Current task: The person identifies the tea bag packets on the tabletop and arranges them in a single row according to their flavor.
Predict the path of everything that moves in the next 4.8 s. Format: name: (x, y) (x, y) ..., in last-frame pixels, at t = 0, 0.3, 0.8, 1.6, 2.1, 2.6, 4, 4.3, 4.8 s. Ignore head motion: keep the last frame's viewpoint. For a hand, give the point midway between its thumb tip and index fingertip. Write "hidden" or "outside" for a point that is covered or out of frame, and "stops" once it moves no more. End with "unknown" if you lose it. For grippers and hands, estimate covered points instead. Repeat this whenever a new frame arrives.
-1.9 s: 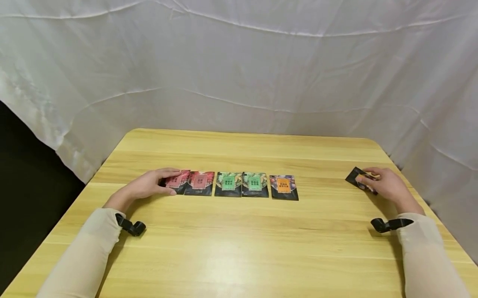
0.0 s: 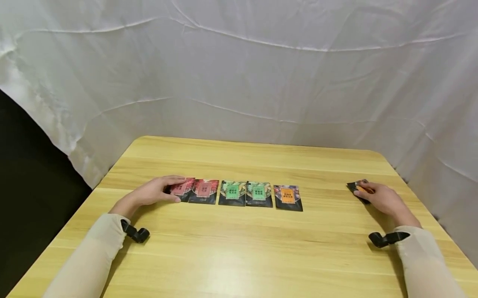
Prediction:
orange-labeled black tea packet: (364, 191) (363, 192) (355, 191) (339, 193) (328, 194) (320, 196) (314, 199) stops
right hand: (359, 185) (355, 186) (347, 186) (331, 189) (320, 192) (313, 194) (306, 197) (306, 196) unknown

